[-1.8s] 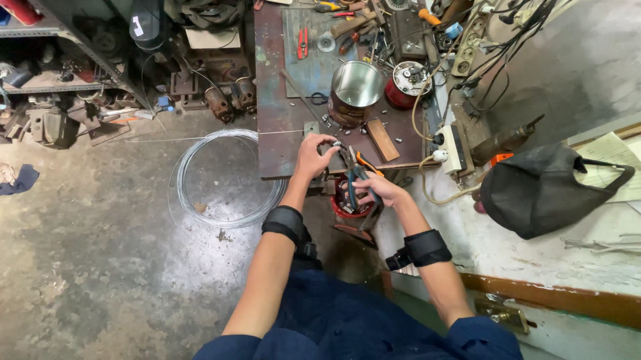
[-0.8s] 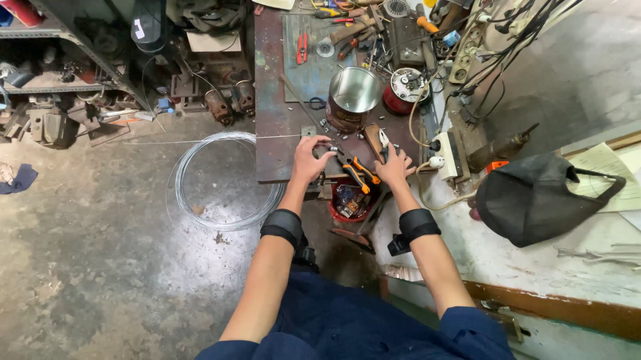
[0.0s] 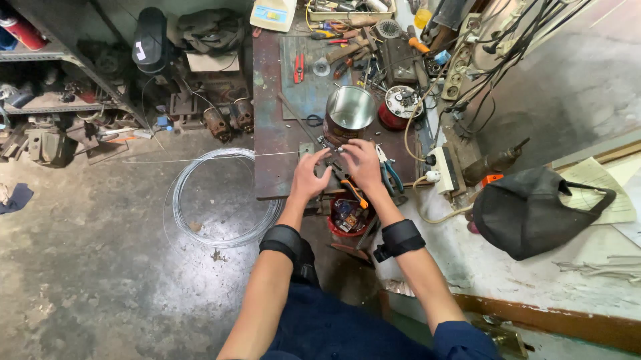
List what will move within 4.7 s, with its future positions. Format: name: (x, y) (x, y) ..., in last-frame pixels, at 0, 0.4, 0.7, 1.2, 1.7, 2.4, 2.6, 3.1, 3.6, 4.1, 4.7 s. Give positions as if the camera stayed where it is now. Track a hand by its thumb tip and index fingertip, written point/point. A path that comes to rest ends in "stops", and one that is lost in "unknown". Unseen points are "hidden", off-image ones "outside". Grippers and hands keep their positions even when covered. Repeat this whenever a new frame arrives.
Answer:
long strand of steel wire: (215, 158) (214, 154) (215, 153) (214, 150) (215, 151) (211, 155) (210, 156) (216, 221) (200, 239) (261, 239) (266, 248)
small coiled wire piece: (340, 149) (355, 125) hidden hidden hidden hidden hidden hidden hidden hidden hidden
left hand: (330, 169)/(328, 147) (319, 159)/(316, 146) (319, 158)/(316, 147) (318, 156)/(317, 148) (316, 157)/(315, 151) (307, 159)/(305, 156) (299, 156)/(300, 154) (298, 159)/(300, 154) (290, 167)/(294, 157) (299, 193)/(302, 180) (294, 196)/(292, 184)
right hand: (344, 155)/(345, 145) (352, 127)/(358, 121) (353, 124)/(360, 115) (337, 185)/(349, 164) (332, 187)/(346, 161) (330, 190)/(344, 163) (330, 190)/(344, 163) (328, 190)/(342, 164) (329, 191)/(342, 164) (328, 189)/(343, 162) (324, 199)/(329, 178)

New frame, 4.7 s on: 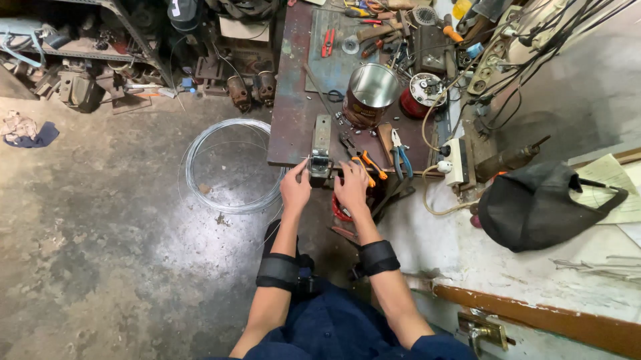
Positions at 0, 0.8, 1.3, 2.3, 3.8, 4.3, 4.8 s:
long strand of steel wire: (273, 218) (305, 163) (305, 165) (305, 169) (305, 172) stops
metal crank rod: (337, 168) (336, 165) (336, 156) (334, 147) (337, 163) (338, 177) (340, 174)
left hand: (307, 170)/(306, 158) (308, 168)/(310, 156) (310, 169)/(311, 157) (310, 171)/(311, 159) (313, 172)/(314, 168) stops
right hand: (337, 178)/(344, 158) (339, 167)/(338, 160) (338, 160)/(339, 154) (338, 143)/(338, 139) (340, 166)/(340, 161) (341, 188)/(340, 184) (346, 184)/(346, 180)

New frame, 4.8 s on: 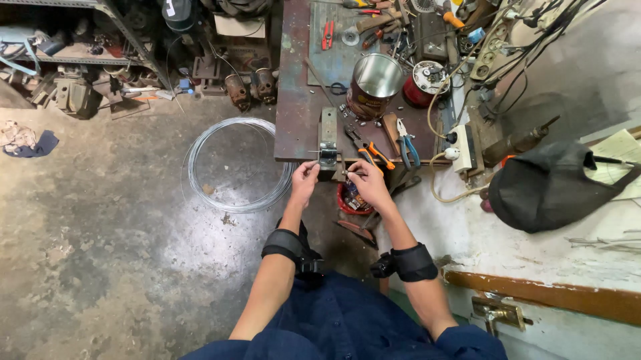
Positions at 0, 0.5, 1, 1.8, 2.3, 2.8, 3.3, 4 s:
orange-and-black cutters: (368, 151) (368, 151) (368, 151) (368, 151) (368, 151) (368, 151) (376, 141) (376, 122)
long strand of steel wire: (311, 166) (311, 166) (309, 166) (310, 164) (310, 162) (302, 191) (249, 178) (253, 167)
metal crank rod: (344, 165) (343, 151) (342, 139) (342, 165) (340, 171) (344, 166) hidden hidden
left hand: (319, 166)/(320, 163) (318, 166)/(319, 163) (317, 166)/(318, 163) (317, 165)/(318, 158) (318, 164)/(317, 157) (300, 157)/(301, 150) (336, 130)/(338, 122) (345, 127)/(345, 121)
right hand: (349, 175)/(349, 171) (352, 145)/(353, 144) (349, 123)/(350, 128) (342, 164)/(344, 168) (343, 177)/(345, 179) (346, 177)/(353, 164) (366, 171)/(374, 160) (366, 161)/(376, 149)

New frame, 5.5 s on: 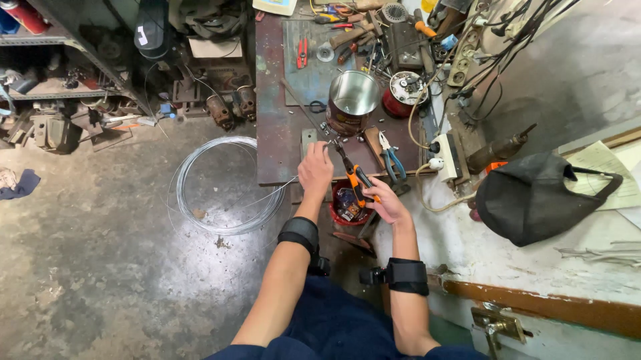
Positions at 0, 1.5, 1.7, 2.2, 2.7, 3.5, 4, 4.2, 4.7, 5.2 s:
orange-and-black cutters: (355, 176) (352, 181) (352, 180) (351, 180) (351, 179) (349, 176) (350, 175) (350, 173) (354, 168) (350, 161)
right hand: (365, 189)/(357, 179) (363, 193)/(356, 183) (363, 193)/(355, 185) (364, 192)/(355, 180) (365, 186)/(355, 181) (343, 197)/(350, 195) (348, 193)/(354, 183) (354, 194)/(359, 179) (349, 177)/(370, 164) (358, 155)/(359, 146)

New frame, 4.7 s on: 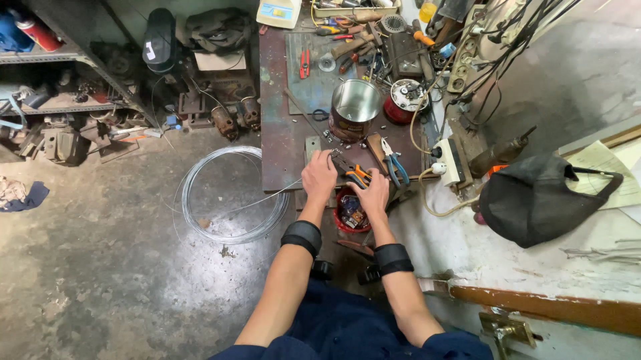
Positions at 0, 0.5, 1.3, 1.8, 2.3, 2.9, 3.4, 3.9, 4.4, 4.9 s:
orange-and-black cutters: (354, 173) (348, 164) (358, 161) (357, 162) (360, 162) (360, 167) (353, 164) (349, 164) (363, 161) (364, 163)
long strand of steel wire: (232, 211) (234, 211) (234, 202) (235, 200) (237, 203) (234, 202) (234, 201) (235, 196) (239, 203) (237, 201)
right hand: (350, 182)/(370, 169) (358, 160)/(359, 152) (338, 181)/(349, 149) (336, 181)/(347, 157) stops

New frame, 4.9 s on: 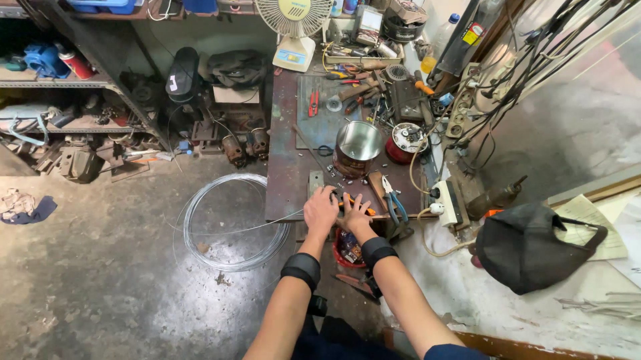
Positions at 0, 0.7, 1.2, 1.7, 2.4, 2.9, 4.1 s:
orange-and-black cutters: (353, 205) (340, 211) stops
long strand of steel wire: (232, 232) (264, 248) (295, 221) stops
metal crank rod: hidden hidden hidden (328, 220) (327, 224) (328, 198) (325, 205)
left hand: (333, 195)/(333, 188) (297, 203)/(298, 195) (303, 217)/(302, 216) (303, 219)/(305, 216) (304, 222)/(305, 217) stops
right hand: (330, 219)/(345, 192) (327, 217)/(342, 193) (326, 217)/(342, 193) (328, 220)/(343, 195) (333, 234)/(330, 226) (333, 198)/(329, 192) (330, 206)/(328, 203)

